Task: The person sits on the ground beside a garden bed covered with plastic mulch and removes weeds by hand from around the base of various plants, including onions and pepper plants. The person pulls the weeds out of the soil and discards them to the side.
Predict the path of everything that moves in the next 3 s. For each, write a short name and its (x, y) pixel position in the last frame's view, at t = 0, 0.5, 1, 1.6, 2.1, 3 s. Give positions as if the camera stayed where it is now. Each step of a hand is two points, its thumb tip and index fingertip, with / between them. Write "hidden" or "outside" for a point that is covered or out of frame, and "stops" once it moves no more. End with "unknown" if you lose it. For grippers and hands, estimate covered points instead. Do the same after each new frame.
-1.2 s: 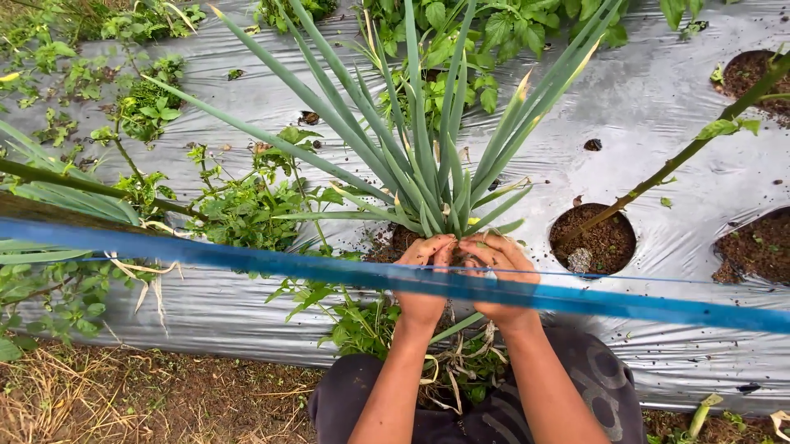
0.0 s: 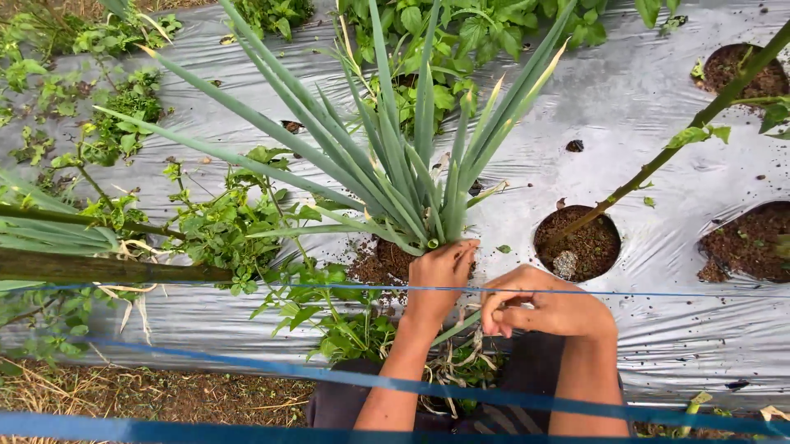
left hand: (470, 249)/(476, 246) (480, 272)/(481, 270) (445, 283)/(454, 266) (383, 243)/(388, 240) (401, 244)/(386, 215) (395, 206)/(400, 199)
right hand: (490, 315)/(492, 335) (496, 192)/(494, 190) (507, 186)/(503, 195) (463, 166)/(459, 158) (430, 148)/(430, 156) (443, 140)/(437, 147)

